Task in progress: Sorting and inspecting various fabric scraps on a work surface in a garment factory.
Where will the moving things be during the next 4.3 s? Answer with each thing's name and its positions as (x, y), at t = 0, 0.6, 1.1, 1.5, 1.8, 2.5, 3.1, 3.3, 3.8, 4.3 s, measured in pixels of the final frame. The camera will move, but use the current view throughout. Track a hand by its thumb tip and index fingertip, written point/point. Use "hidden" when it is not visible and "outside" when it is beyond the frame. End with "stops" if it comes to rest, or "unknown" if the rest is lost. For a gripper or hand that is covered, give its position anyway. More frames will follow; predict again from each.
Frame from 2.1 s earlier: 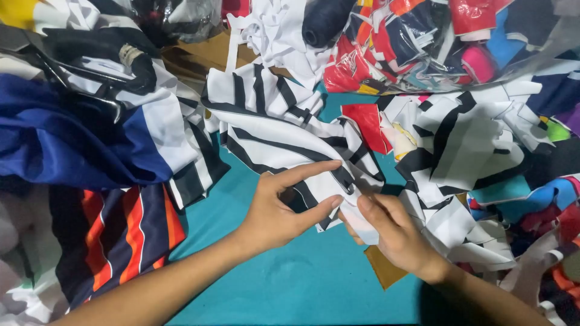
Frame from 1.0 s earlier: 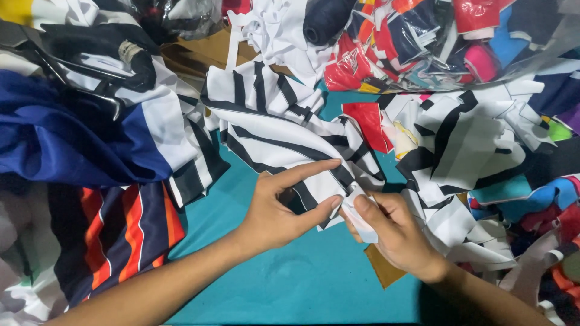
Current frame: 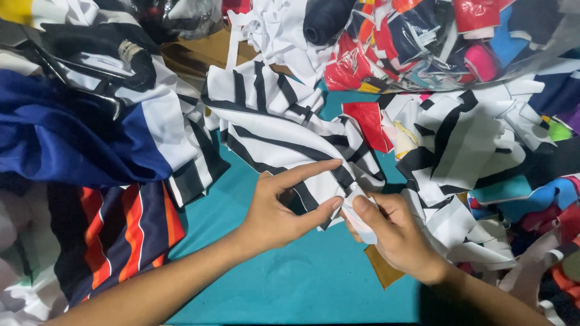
small folded white fabric scraps: (360, 219) (360, 220) (359, 220) (360, 220) (359, 220) (360, 220) (359, 221) (361, 218) (370, 199) (369, 213)
left hand: (339, 201)/(338, 164) (339, 201)/(339, 163) (341, 204)/(342, 167) (342, 204)/(343, 167) (343, 206)/(345, 169) (344, 208)/(345, 170) (343, 208)/(343, 168) (331, 185)/(338, 160) (333, 186)/(340, 165) (332, 187)/(326, 158)
right hand: (356, 200)/(356, 230) (356, 200)/(357, 231) (356, 201)/(359, 234) (356, 198)/(360, 233) (356, 197)/(359, 233) (357, 198)/(358, 231) (356, 199)/(361, 236) (359, 197)/(351, 226) (348, 201)/(360, 217) (361, 206)/(353, 214)

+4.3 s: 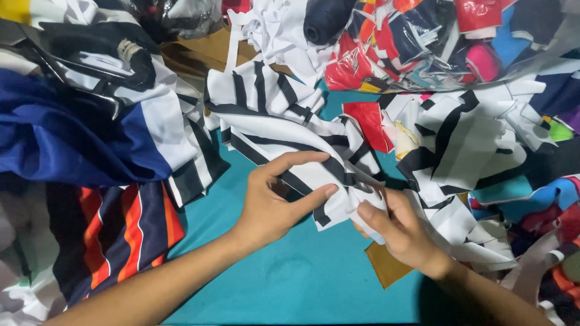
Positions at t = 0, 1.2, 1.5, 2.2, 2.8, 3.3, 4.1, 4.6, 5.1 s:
small folded white fabric scraps: (370, 213) (356, 225) stops
left hand: (333, 187)/(326, 157) (337, 199)/(334, 161) (339, 202)/(335, 162) (338, 203)/(336, 162) (340, 204)/(336, 162) (339, 203)/(335, 161) (341, 207)/(339, 162) stops
right hand: (362, 206)/(353, 214) (359, 204)/(346, 232) (361, 204)/(350, 236) (358, 204)/(339, 219) (360, 205)/(339, 219) (358, 206)/(343, 218) (359, 207)/(342, 214) stops

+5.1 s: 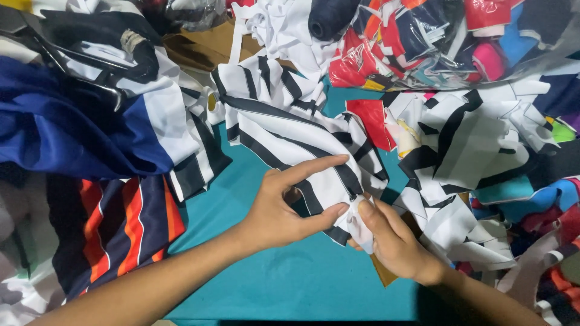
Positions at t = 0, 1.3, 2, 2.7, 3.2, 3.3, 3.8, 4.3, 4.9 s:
small folded white fabric scraps: (357, 225) (359, 225) (360, 225) (360, 226) (360, 226) (361, 226) (361, 226) (362, 224) (369, 202)
left hand: (344, 207)/(345, 159) (346, 210)/(346, 162) (347, 214)/(349, 165) (347, 216)/(349, 165) (347, 215)/(350, 166) (347, 216)/(351, 166) (345, 218)/(350, 168) (346, 212)/(348, 162) (328, 174)/(335, 162)
right hand: (362, 205)/(344, 209) (363, 205)/(345, 207) (361, 202)/(350, 220) (361, 201)/(351, 220) (363, 202)/(348, 216) (364, 204)/(347, 209) (361, 201)/(349, 217) (363, 201)/(348, 214) (348, 213)/(346, 206)

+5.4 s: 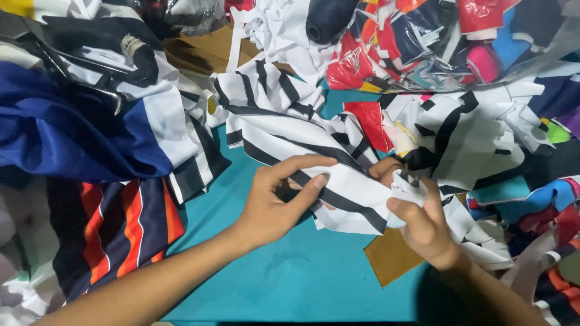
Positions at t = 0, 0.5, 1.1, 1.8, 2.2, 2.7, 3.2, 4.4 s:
black-and-white striped fabric: (299, 143) (303, 144) (298, 141) (301, 138) (304, 136) stops
small folded white fabric scraps: (405, 197) (413, 204) (378, 220) (377, 187) (390, 171) (386, 178) (388, 175) (369, 200)
left hand: (320, 174)/(328, 165) (349, 224)/(336, 214) (319, 166)/(320, 184) (340, 195)/(337, 191) (313, 169)/(313, 143) (326, 179)/(324, 145) (305, 184)/(337, 190) (336, 190)/(340, 151)
right hand: (390, 188)/(383, 193) (398, 220)/(394, 216) (357, 228)/(354, 223) (349, 194)/(353, 190) (366, 166)/(374, 176) (368, 169)/(375, 190) (369, 173)/(369, 177) (363, 195)/(349, 187)

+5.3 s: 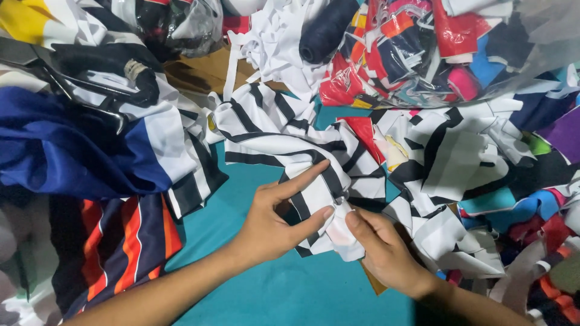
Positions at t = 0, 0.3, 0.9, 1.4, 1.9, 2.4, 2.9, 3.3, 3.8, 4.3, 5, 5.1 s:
left hand: (331, 211)/(328, 163) (330, 211)/(326, 162) (330, 212)/(326, 163) (329, 213)/(326, 164) (331, 214)/(327, 167) (329, 215)/(325, 166) (331, 218)/(327, 168) (333, 219)/(329, 169) (331, 220)/(328, 170) stops
right hand: (351, 214)/(324, 219) (353, 214)/(329, 226) (350, 214)/(334, 236) (349, 215)/(336, 238) (349, 213)/(339, 242) (349, 215)/(335, 238) (349, 215)/(334, 235) (350, 214)/(333, 235) (350, 214)/(334, 235) (351, 214)/(340, 240) (353, 214)/(336, 229) (351, 213)/(344, 237)

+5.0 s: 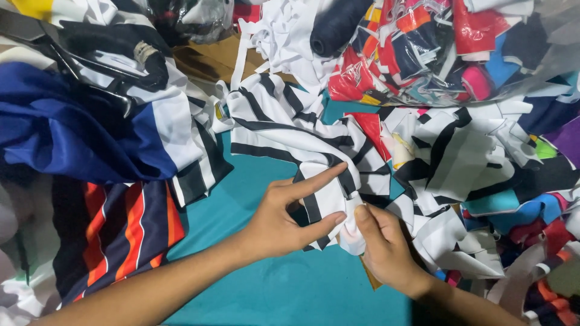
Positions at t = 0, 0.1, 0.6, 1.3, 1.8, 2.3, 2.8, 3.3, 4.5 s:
small folded white fabric scraps: (352, 230) (352, 230) (352, 230) (353, 229) (354, 229) (353, 229) (354, 228) (353, 228) (367, 211)
left hand: (343, 218)/(344, 167) (343, 218)/(343, 167) (343, 221)/(345, 170) (343, 224)/(347, 171) (345, 226)/(349, 172) (345, 226)/(349, 173) (346, 229)/(350, 172) (345, 227)/(349, 171) (334, 194)/(336, 166)
right hand: (359, 210)/(342, 224) (359, 208)/(350, 233) (361, 209)/(342, 226) (362, 207)/(346, 226) (362, 207)/(343, 218) (362, 207)/(343, 221) (362, 206)/(343, 219) (359, 206)/(345, 228) (343, 210)/(342, 212)

